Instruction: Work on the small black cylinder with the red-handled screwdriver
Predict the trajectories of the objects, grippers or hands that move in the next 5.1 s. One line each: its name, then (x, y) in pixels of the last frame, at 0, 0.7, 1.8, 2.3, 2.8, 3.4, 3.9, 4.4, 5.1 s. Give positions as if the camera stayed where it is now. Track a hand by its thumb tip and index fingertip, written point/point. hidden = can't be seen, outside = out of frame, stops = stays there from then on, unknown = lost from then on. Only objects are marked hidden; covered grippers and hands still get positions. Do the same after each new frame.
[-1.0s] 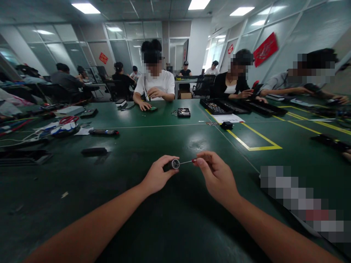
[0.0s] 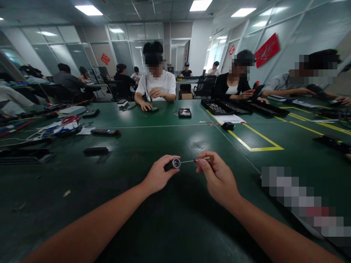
right hand: (201, 160)/(197, 158) (198, 164)/(192, 164) (199, 158)/(192, 162) (197, 159)/(193, 159) (202, 151)/(201, 158) (199, 154)/(197, 157) (197, 158)/(195, 157) (200, 156)/(195, 156) (202, 151)/(199, 155)

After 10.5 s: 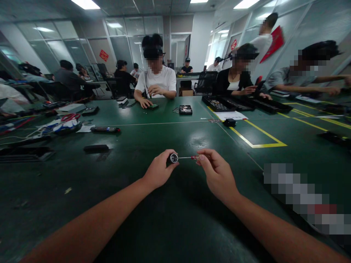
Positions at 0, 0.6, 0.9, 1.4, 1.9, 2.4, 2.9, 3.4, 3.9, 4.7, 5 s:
left hand: (177, 163)/(178, 156) (178, 166)/(179, 162) (177, 163)/(177, 159) (178, 165)/(178, 160) (179, 167)/(179, 163) (179, 167)/(178, 163) (175, 164)/(175, 159) (178, 165)/(178, 161) (177, 166)/(177, 162) (179, 168)/(178, 164) (176, 164)/(177, 160)
right hand: (200, 155)/(196, 153) (200, 154)/(196, 153) (203, 149)/(198, 155) (204, 148)/(199, 152) (201, 152)/(195, 155) (199, 154)/(196, 153) (204, 146)/(202, 151) (200, 151)/(197, 154) (198, 153)/(194, 153) (199, 154)/(196, 152) (201, 150)/(198, 155)

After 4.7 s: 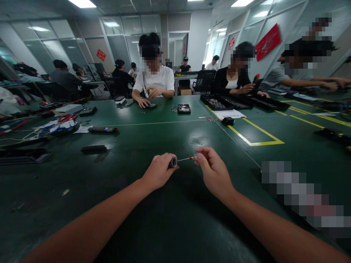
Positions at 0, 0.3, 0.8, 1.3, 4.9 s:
small black cylinder: (171, 164) (170, 163) (168, 162) (179, 190) hidden
red-handled screwdriver: (192, 158) (194, 156) (197, 153) (200, 150) (195, 154)
round silver end cap: (174, 162) (173, 162) (184, 187) (185, 189) hidden
left hand: (177, 167)/(177, 164) (174, 164)/(175, 160) (171, 165)/(173, 161) (188, 198)/(189, 185) unknown
right hand: (197, 153)/(194, 152) (199, 149)/(196, 154) (203, 147)/(199, 150) (206, 145)/(203, 148) (199, 147)/(196, 151)

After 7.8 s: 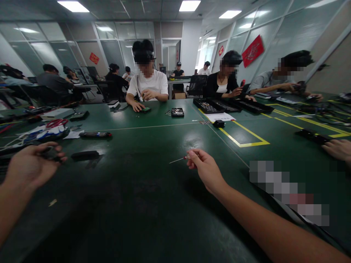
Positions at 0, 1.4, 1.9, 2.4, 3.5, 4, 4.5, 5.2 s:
right hand: (188, 152)/(186, 154) (192, 153)/(190, 153) (193, 157)/(185, 157) (188, 158)/(185, 155) (190, 156)/(186, 155) (190, 156)/(185, 155) (193, 150)/(190, 156) (193, 151)/(190, 154)

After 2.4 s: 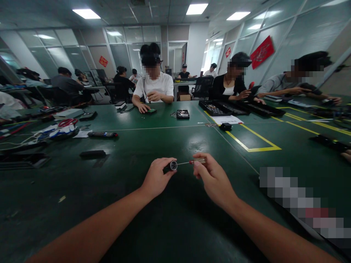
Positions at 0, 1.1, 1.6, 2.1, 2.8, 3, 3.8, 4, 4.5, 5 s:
right hand: (195, 161)/(191, 158) (197, 160)/(193, 159) (197, 159)/(192, 158) (199, 153)/(196, 159) (200, 154)/(196, 157) (200, 154)/(196, 157) (202, 151)/(199, 158) (203, 151)/(200, 156) (200, 153)/(196, 157) (201, 153)/(194, 158)

